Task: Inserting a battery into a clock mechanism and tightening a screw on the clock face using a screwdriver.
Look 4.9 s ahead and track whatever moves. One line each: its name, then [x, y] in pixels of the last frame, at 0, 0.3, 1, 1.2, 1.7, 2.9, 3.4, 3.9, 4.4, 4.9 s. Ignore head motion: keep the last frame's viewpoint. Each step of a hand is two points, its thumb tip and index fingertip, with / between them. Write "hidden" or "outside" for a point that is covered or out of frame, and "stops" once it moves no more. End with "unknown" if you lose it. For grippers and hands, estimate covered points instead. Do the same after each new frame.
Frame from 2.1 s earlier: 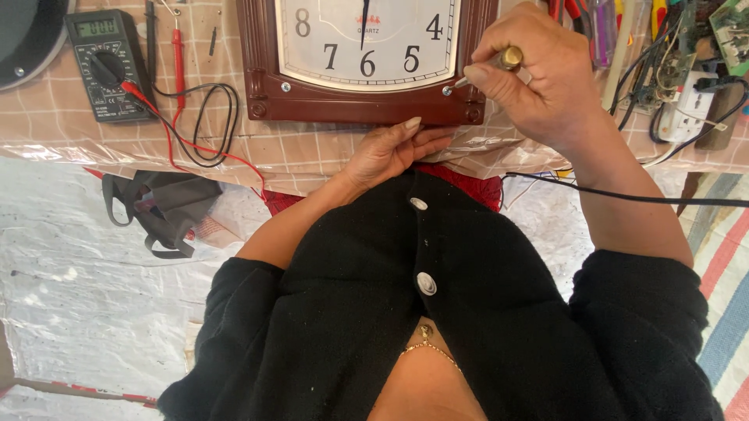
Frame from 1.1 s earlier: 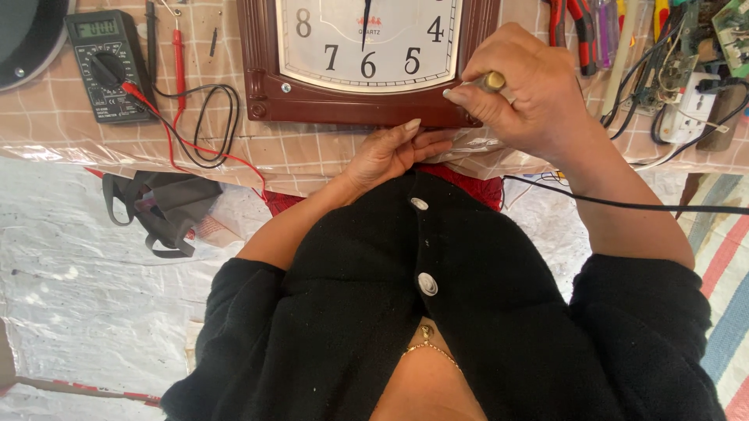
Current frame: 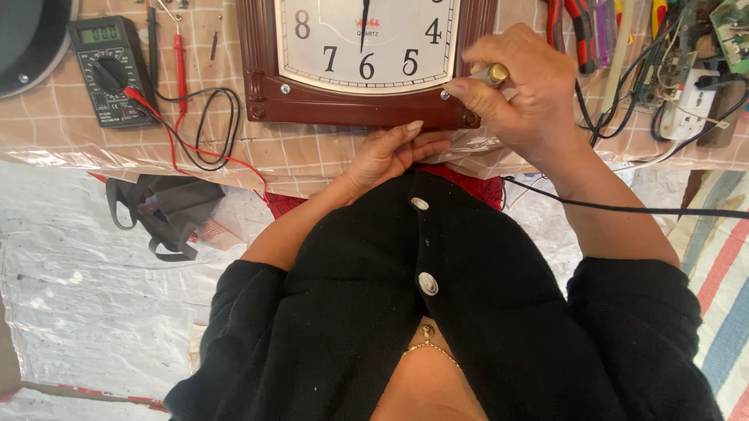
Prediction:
left hand: [418, 123]/[434, 108] [419, 123]/[432, 112] [418, 122]/[420, 135] [417, 122]/[421, 138] [417, 123]/[417, 141] [417, 124]/[432, 106] stops
right hand: [446, 80]/[465, 67] [451, 83]/[456, 57] [465, 73]/[469, 60] [466, 76]/[472, 63] [468, 75]/[476, 69] [458, 93]/[507, 99] [451, 86]/[512, 90] [451, 84]/[513, 92] [457, 81]/[513, 86] [454, 81]/[474, 58]

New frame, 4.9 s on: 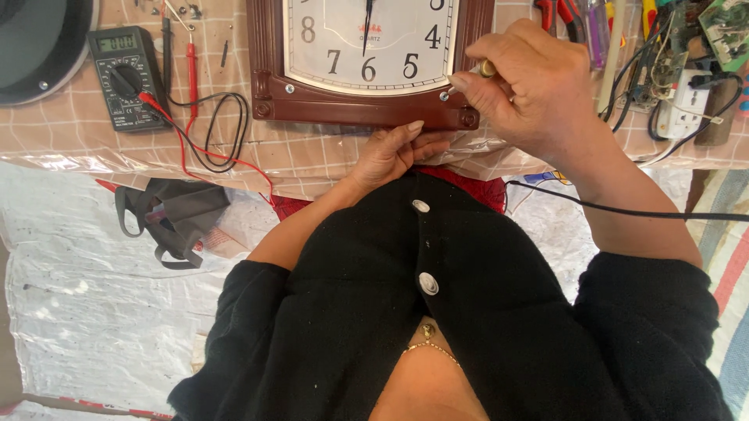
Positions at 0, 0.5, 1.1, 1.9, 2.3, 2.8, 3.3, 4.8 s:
clear screwdriver with brass cap: [476, 72] [466, 79] [464, 76] [469, 72] [473, 74] [477, 73] [461, 75] [474, 74]
left hand: [419, 124]/[434, 109] [419, 122]/[434, 111] [418, 123]/[427, 131] [415, 125]/[421, 136] [416, 123]/[421, 137] [416, 122]/[434, 121] [414, 122]/[415, 135] [416, 123]/[431, 116]
right hand: [454, 75]/[472, 54] [472, 84]/[464, 55] [470, 68]/[465, 57] [471, 56]/[485, 57] [471, 62]/[503, 67] [459, 73]/[528, 82] [457, 53]/[468, 53] [449, 77]/[518, 77]

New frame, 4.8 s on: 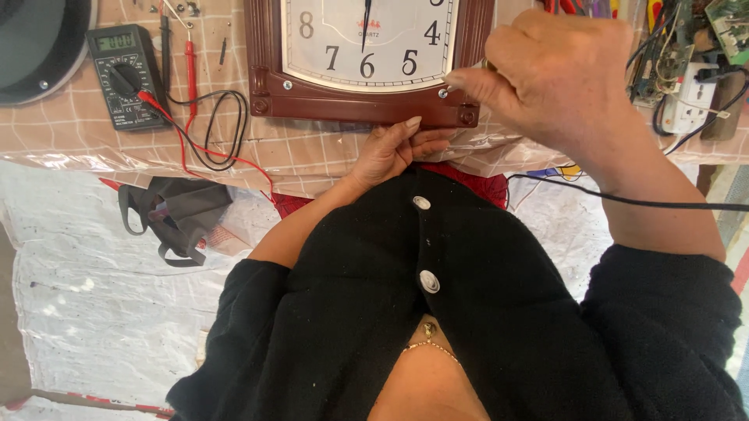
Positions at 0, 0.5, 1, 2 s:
clear screwdriver with brass cap: [474, 70] [460, 76] [467, 72] [472, 75]
left hand: [417, 120]/[432, 113] [419, 118]/[438, 116] [417, 120]/[422, 134] [416, 120]/[437, 116]
right hand: [449, 73]/[519, 73] [461, 46]/[466, 42] [477, 72]/[472, 57] [448, 75]/[517, 83]

